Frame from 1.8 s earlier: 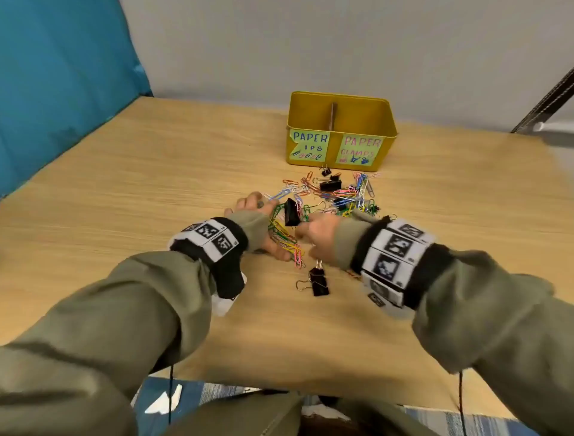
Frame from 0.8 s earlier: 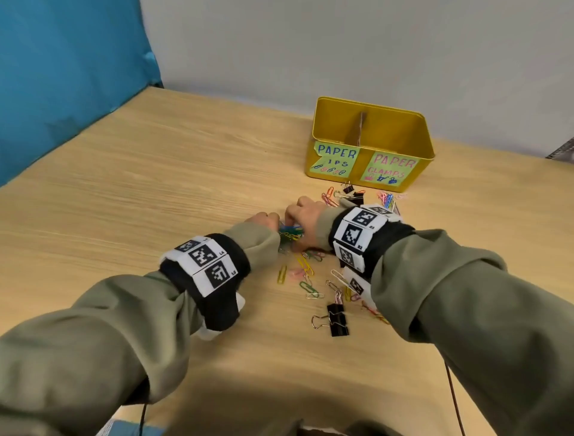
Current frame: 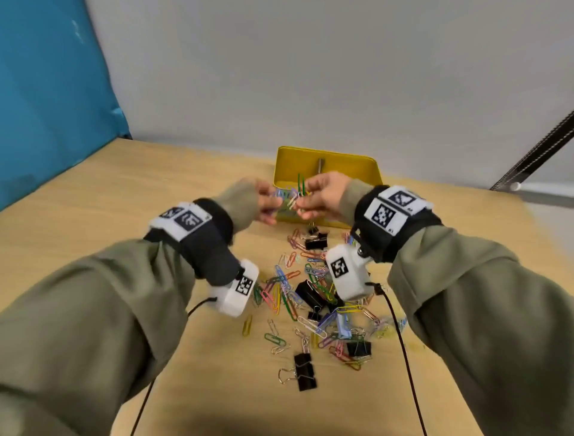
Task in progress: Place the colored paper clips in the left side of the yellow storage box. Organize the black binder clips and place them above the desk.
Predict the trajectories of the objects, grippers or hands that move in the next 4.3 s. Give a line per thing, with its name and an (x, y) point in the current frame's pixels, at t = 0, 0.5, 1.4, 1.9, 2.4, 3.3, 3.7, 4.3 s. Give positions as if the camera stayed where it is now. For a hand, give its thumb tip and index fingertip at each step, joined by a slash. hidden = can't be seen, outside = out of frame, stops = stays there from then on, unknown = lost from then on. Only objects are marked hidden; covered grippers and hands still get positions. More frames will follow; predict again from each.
bunch of colored paper clips: (280, 289) (280, 289) (276, 288) (282, 278) (285, 259) (297, 188) stops
black binder clip: (316, 243) (316, 243) (316, 243) (316, 243) (316, 243) (316, 243) (320, 260) hidden
black binder clip: (322, 242) (322, 242) (322, 242) (322, 242) (322, 242) (322, 242) (325, 238) (270, 225)
left hand: (278, 206)/(277, 206) (289, 159)/(283, 158) (278, 309)/(261, 268) (271, 293)/(271, 278) (268, 276)/(272, 268) (293, 187)/(296, 161) (313, 273)/(331, 241) (281, 274)/(291, 228)
right hand: (299, 208)/(291, 199) (310, 165)/(296, 158) (285, 273)/(271, 261) (281, 287)/(277, 268) (295, 269)/(290, 258) (323, 174)/(314, 166) (345, 238)/(333, 236) (332, 248)/(315, 223)

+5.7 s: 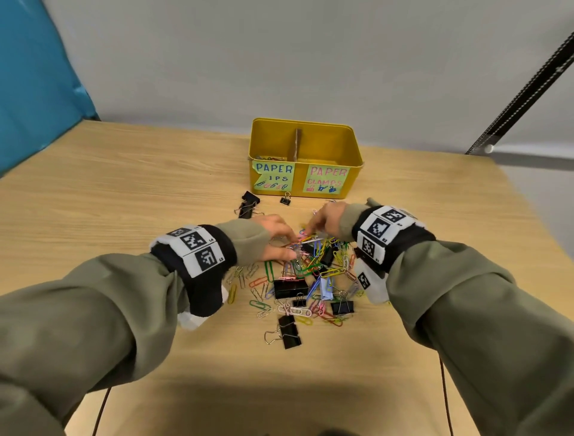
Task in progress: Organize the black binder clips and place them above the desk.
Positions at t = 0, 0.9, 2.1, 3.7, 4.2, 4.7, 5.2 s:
large black binder clip: (291, 289) (291, 289) (282, 212) (270, 209) stops
left hand: (296, 254)/(295, 242) (275, 253)/(270, 247) (258, 195)/(262, 195) (279, 255)/(283, 251) (308, 258)/(316, 227) (278, 243)/(278, 236) (285, 233)/(294, 212)
right hand: (327, 225)/(308, 234) (314, 222)/(296, 225) (310, 227)/(303, 209) (316, 235)/(307, 244) (338, 224)/(322, 230) (336, 235)/(310, 235) (336, 231)/(318, 223)

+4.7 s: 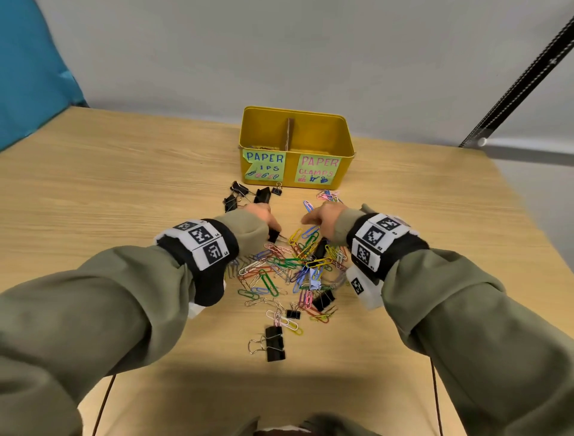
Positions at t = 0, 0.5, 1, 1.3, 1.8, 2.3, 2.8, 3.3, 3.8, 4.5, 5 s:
black binder clip: hidden hidden hidden hidden hidden hidden (319, 261) (319, 261) (319, 261) (298, 248) (299, 246)
left hand: (268, 233)/(269, 226) (276, 223)/(285, 202) (290, 241)/(295, 236) (306, 232)/(316, 207) (300, 232)/(300, 219) (308, 242)/(298, 235) (298, 246)/(298, 245) (284, 254)/(294, 246) (298, 267)/(299, 261) (295, 257)/(302, 233) (291, 248)/(298, 236)
right hand: (327, 225)/(301, 225) (327, 221)/(310, 214) (322, 220)/(310, 229) (326, 219)/(315, 226) (322, 217)/(317, 218) (347, 216)/(347, 212) (335, 211)/(313, 212) (330, 237)/(305, 242) (348, 241)/(342, 242) (328, 225)/(330, 224) (312, 244)/(314, 245)

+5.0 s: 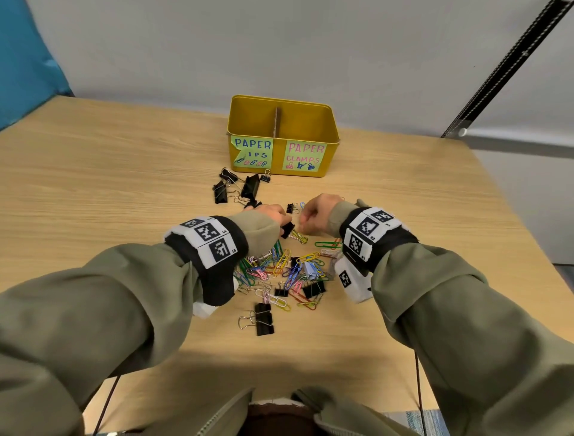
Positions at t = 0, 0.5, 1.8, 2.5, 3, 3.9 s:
light blue binder clip: (310, 269) (310, 269) (310, 269) (310, 269) (313, 257) (318, 233)
black binder clip: (287, 229) (287, 223) (265, 201) stops
small black binder clip: hidden hidden hidden hidden (287, 265) (289, 217)
left hand: (280, 231)/(286, 220) (281, 231)/(284, 217) (262, 266)/(263, 231) (306, 275)/(291, 255) (280, 242)/(290, 236) (288, 213)/(283, 216)
right hand: (300, 227)/(301, 228) (300, 227)/(300, 229) (320, 218)/(308, 226) (319, 275)/(314, 265) (292, 282)/(309, 271) (312, 216)/(317, 228)

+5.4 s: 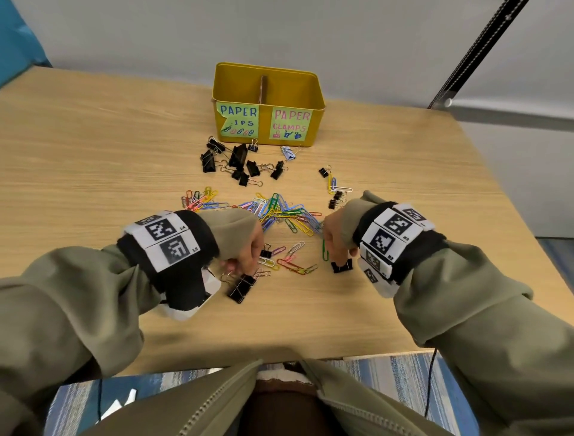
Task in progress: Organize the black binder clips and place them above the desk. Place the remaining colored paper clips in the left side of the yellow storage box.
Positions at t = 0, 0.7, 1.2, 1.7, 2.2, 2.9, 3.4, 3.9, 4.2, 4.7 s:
bunch of colored paper clips: (280, 212) (280, 212) (280, 212) (280, 212) (237, 222) (263, 218) stops
large black binder clip: (241, 289) (231, 289) (224, 285) stops
small black binder clip: (265, 254) (285, 285) (281, 289) stops
left hand: (244, 272)/(247, 273) (237, 279)/(219, 275) (219, 284)/(211, 278) (216, 255)/(188, 248) (196, 225)/(200, 217) (212, 219)/(225, 192) (234, 232)/(244, 201) (236, 233)/(249, 201) stops
right hand: (336, 262)/(335, 253) (277, 276)/(285, 273) (246, 271)/(247, 264) (297, 244)/(297, 234) (279, 235)/(280, 225) (346, 185)/(342, 185) (343, 212)/(341, 216) (341, 186)/(332, 183) (314, 189)/(299, 194) (350, 202)/(355, 196)

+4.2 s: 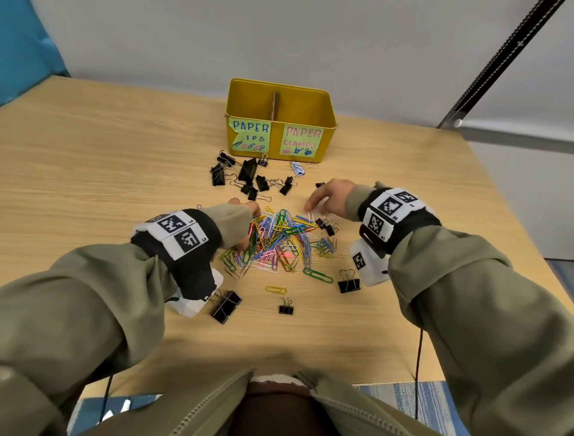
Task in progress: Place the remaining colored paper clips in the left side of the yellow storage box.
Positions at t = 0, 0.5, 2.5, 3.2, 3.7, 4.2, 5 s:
bunch of colored paper clips: (278, 237) (278, 237) (268, 170) (251, 117) (251, 117) hidden hidden
bunch of colored paper clips: hidden hidden (267, 236) (267, 236) (267, 236) (266, 240) (266, 221)
left hand: (243, 250)/(258, 216) (244, 251)/(257, 213) (248, 170)/(251, 172) unknown
right hand: (324, 207)/(307, 211) (359, 221)/(364, 215) (291, 155)/(288, 153) (256, 68)/(248, 53) (258, 188)/(247, 191) (285, 236)/(280, 209) (285, 218)/(282, 213)

